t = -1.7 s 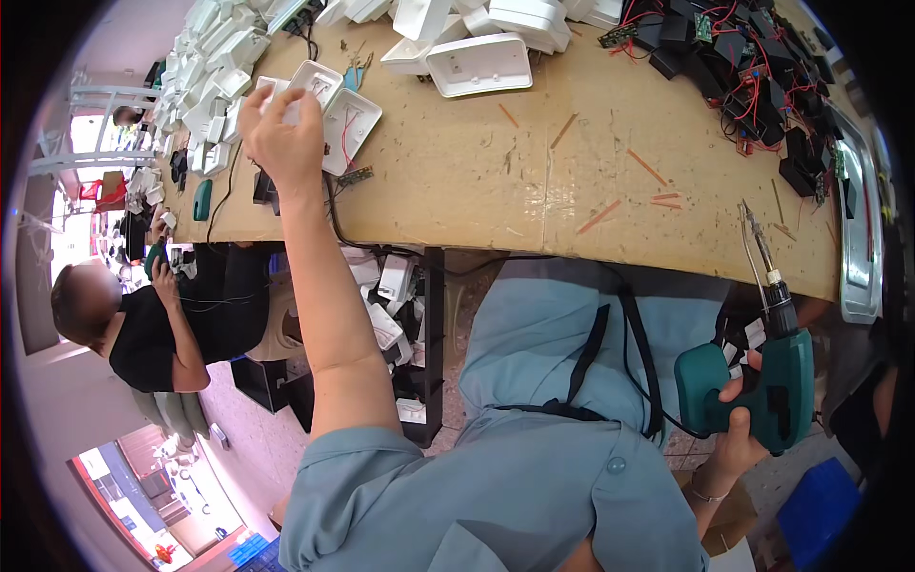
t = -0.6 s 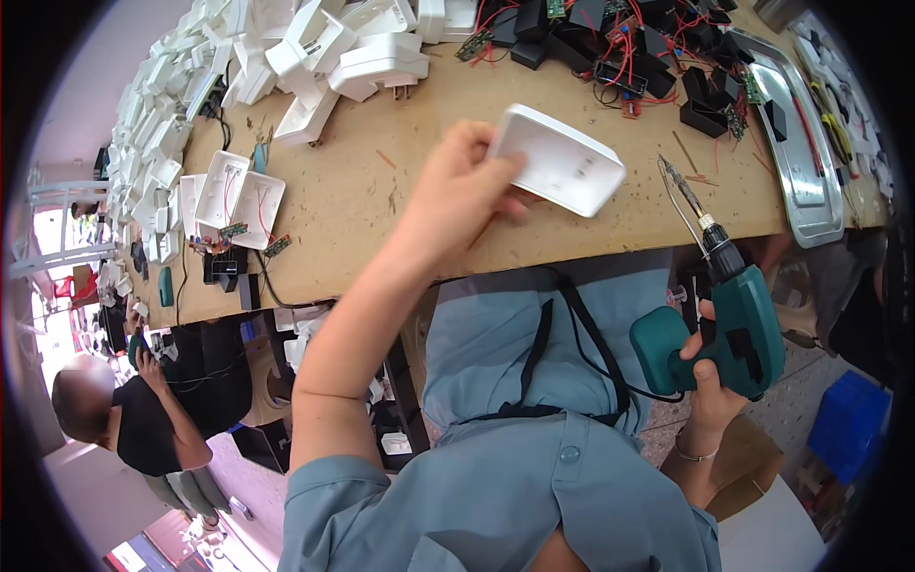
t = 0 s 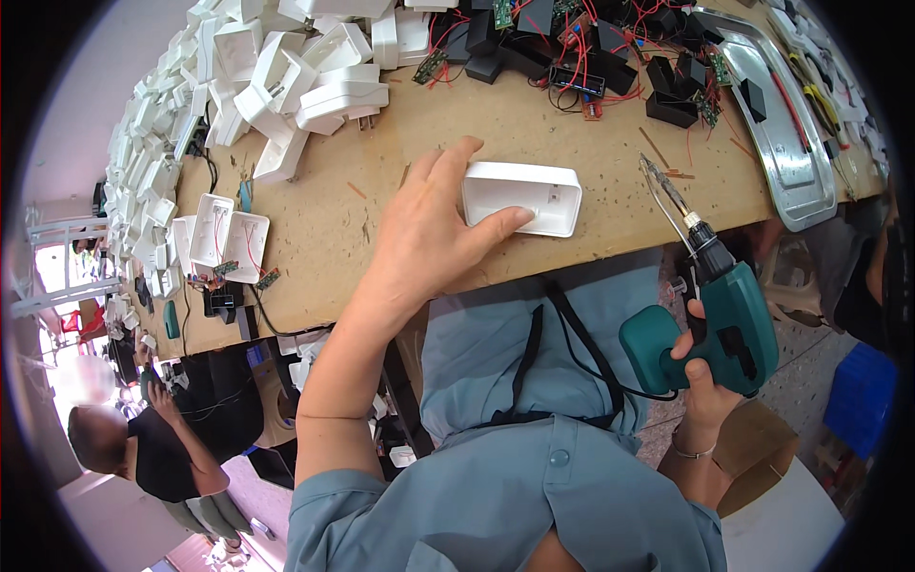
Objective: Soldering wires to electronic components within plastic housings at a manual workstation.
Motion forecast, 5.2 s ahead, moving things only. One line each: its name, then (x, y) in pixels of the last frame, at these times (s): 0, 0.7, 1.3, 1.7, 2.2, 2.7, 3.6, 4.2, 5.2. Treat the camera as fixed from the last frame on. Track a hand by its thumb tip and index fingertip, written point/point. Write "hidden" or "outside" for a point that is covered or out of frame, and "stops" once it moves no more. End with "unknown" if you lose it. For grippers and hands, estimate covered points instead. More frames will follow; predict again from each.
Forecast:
green soldering gun: (735, 317) (749, 312) (762, 304) (720, 233) (661, 196) (656, 200) (761, 308) (733, 358) (691, 353)
white plastic housing: (520, 199) (523, 199) (523, 199) (523, 199) (523, 199) (523, 199) (526, 208) (529, 204) (538, 193)
black module with red wires: hidden hidden hidden (417, 119) (423, 184) stops
left hand: (514, 214)/(471, 149) (561, 61)/(588, 58) unknown
right hand: (691, 361)/(722, 296) (710, 350)/(732, 296) (725, 347)/(748, 284) (712, 309)/(675, 202) (661, 251)/(637, 177) (664, 257)/(630, 175) (720, 374)/(729, 271) (687, 413)/(708, 328) (636, 408)/(665, 336)

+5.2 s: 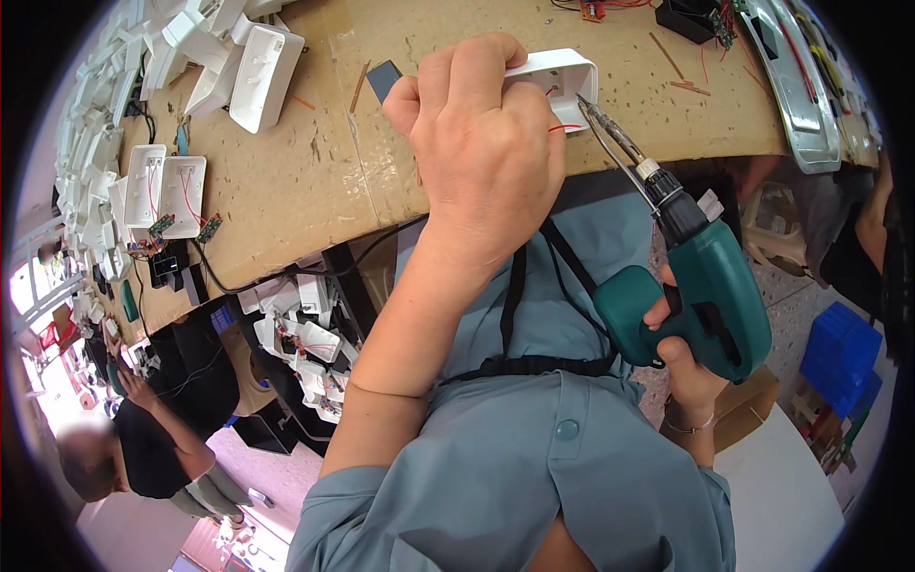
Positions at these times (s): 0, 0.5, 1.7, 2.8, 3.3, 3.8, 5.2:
green soldering gun: (715, 289) (706, 268) (705, 263) (707, 268) (739, 296) (763, 270) (763, 268)
white plastic housing: (536, 86) (539, 79) (538, 77) (539, 77) (541, 78) (531, 88) (518, 96)
left hand: (534, 112)/(533, 106) (535, 112)/(531, 104) (532, 115)/(527, 110) (537, 117)/(529, 110) (536, 113)/(531, 108) (538, 128)/(533, 112) (556, 186)/(567, 171)
right hand: (658, 351)/(681, 268) (647, 327)/(684, 246) (644, 326)/(679, 255) (644, 335)/(681, 260) (668, 352)/(707, 262) (712, 347)/(733, 234) (717, 334)/(734, 233)

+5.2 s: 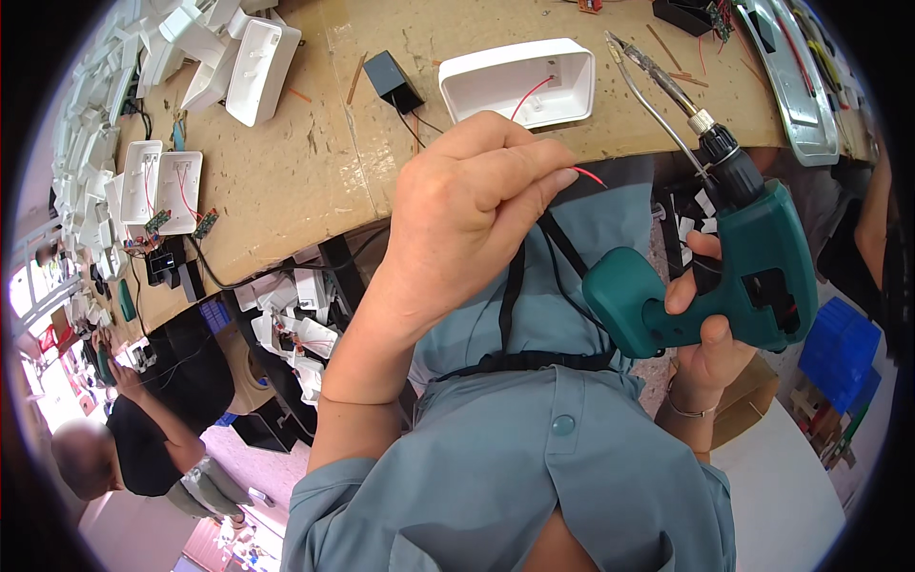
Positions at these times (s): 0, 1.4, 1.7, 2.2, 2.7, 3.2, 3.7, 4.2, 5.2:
green soldering gun: (763, 257) (719, 292) (714, 280) (707, 262) (704, 254) (702, 255) (702, 254) (708, 258) (733, 284)
white plastic housing: (516, 86) (537, 71) stops
left hand: (556, 175)/(566, 160) (530, 88)/(529, 84) stops
right hand: (719, 324)/(733, 223) (654, 346)/(684, 263) (647, 333)/(680, 252) (639, 313)/(674, 237) (642, 303)/(676, 235) (638, 299)/(684, 232) (630, 304)/(678, 235) (642, 305)/(674, 256) (663, 332)/(698, 251)

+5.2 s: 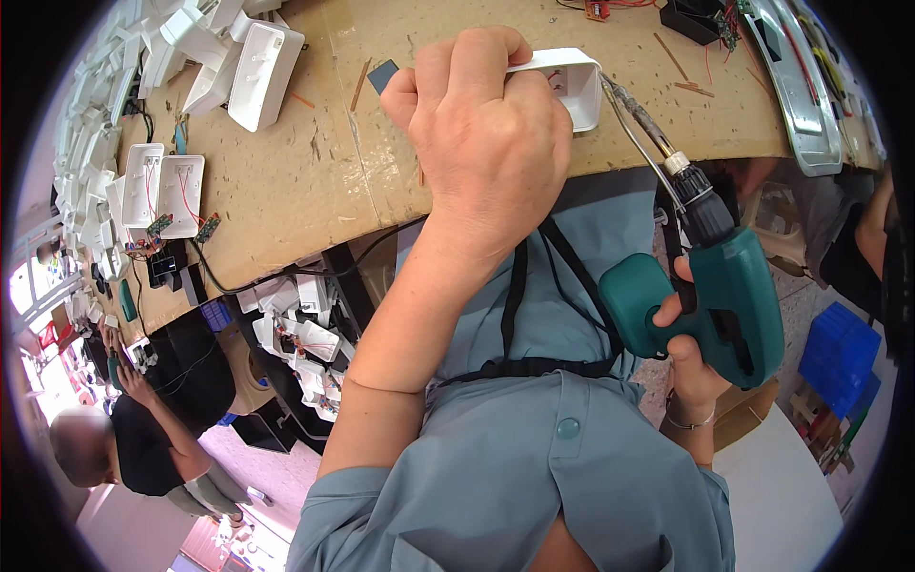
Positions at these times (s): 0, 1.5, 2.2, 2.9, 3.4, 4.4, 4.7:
green soldering gun: (735, 296) (762, 252) (761, 248) (771, 265) (776, 268) (783, 255) (783, 246)
white plastic housing: (542, 74) (87, 228) (103, 224) stops
white plastic housing: (266, 76) (266, 76) (266, 76) (560, 89) (547, 80) stops
black module with red wires: (383, 76) (146, 275) (163, 273) stops
black module with red wires: hidden hidden hidden hidden outside (270, 77) (289, 69)
left hand: (533, 91)/(535, 87) (77, 231)/(80, 225) (252, 70)/(222, 54) (547, 91)/(547, 47) outside (405, 49)/(399, 28) (413, 70)/(406, 67)
right hand: (664, 343)/(700, 262) (714, 298)/(739, 228) (715, 296)/(747, 218) (730, 311)/(751, 237) (736, 308)/(754, 239) (740, 303)/(762, 227) (741, 298)/(762, 216)

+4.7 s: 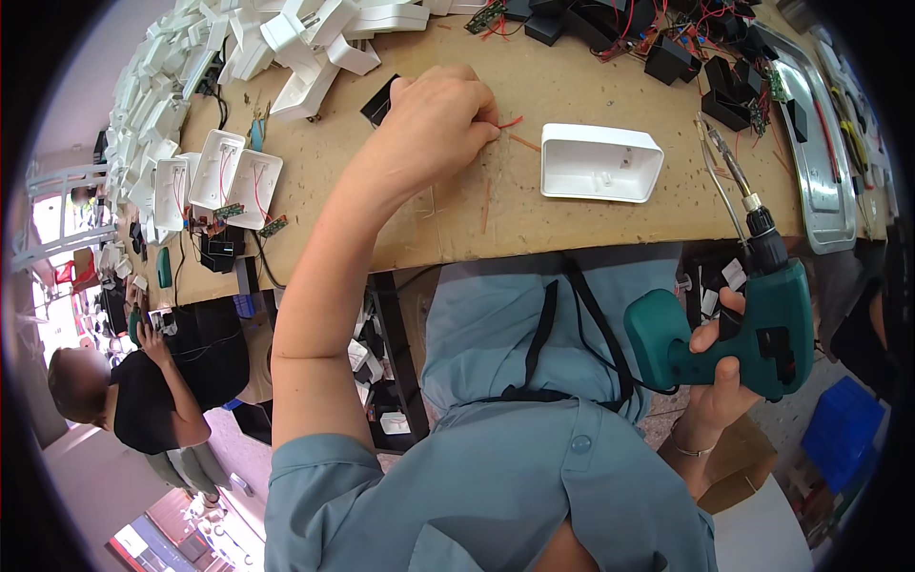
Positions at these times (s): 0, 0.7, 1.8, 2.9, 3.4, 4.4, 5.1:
green soldering gun: (776, 317) (745, 241) (691, 201) (780, 292) (715, 364) (715, 366) (720, 379)
white plastic housing: (600, 163) (600, 163) (600, 163) (601, 162) (608, 158) (588, 128) (614, 147)
black module with red wires: (380, 103) (454, 160) (463, 163) (457, 191) (464, 179) (467, 187) (473, 184)
left hand: (487, 128)/(481, 124) (561, 219)/(556, 215) (569, 224)/(580, 211) (579, 184)/(583, 172) (598, 163)/(594, 153) (600, 185)/(597, 179) (620, 145)/(619, 135)
right hand: (732, 359)/(763, 290) (751, 323)/(691, 202) (706, 260)/(641, 184) (753, 352)/(741, 258) (654, 405)/(687, 340) (651, 406)/(685, 340) (656, 414)/(688, 346)

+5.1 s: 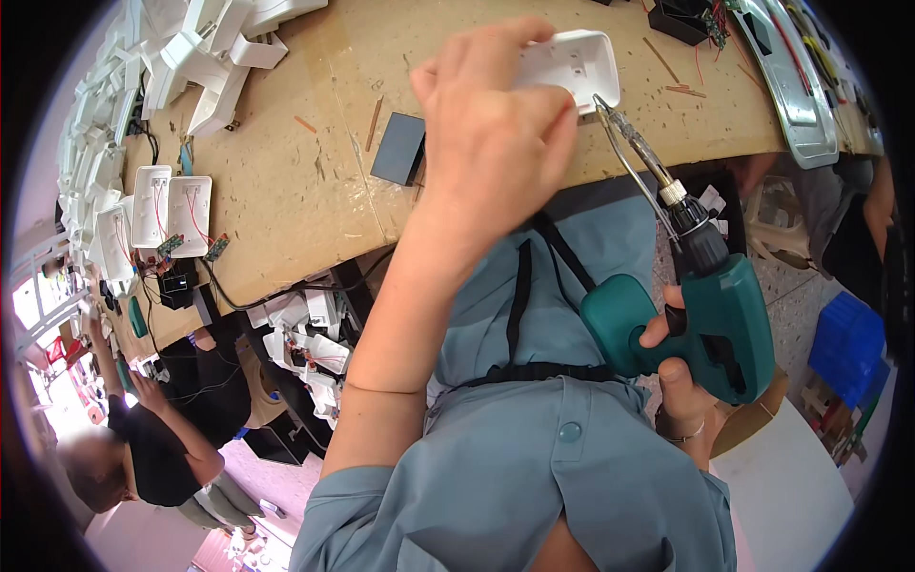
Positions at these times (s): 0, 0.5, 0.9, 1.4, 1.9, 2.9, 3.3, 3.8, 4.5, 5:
green soldering gun: (726, 319) (721, 299) (727, 266) (729, 246) (734, 244) (736, 248) (736, 248) (734, 249) (761, 286) (764, 287)
left hand: (561, 70)/(558, 59) (562, 94)/(553, 89) (560, 95)/(555, 89) (559, 94)/(552, 95) stops
right hand: (661, 370)/(683, 287) (653, 349)/(682, 276) (675, 316)/(700, 240) (681, 298)/(699, 229) (679, 299)/(705, 237) (681, 304)/(710, 249) (681, 307)/(714, 232) (678, 309)/(710, 234) (701, 342)/(734, 255) (711, 338)/(738, 253)

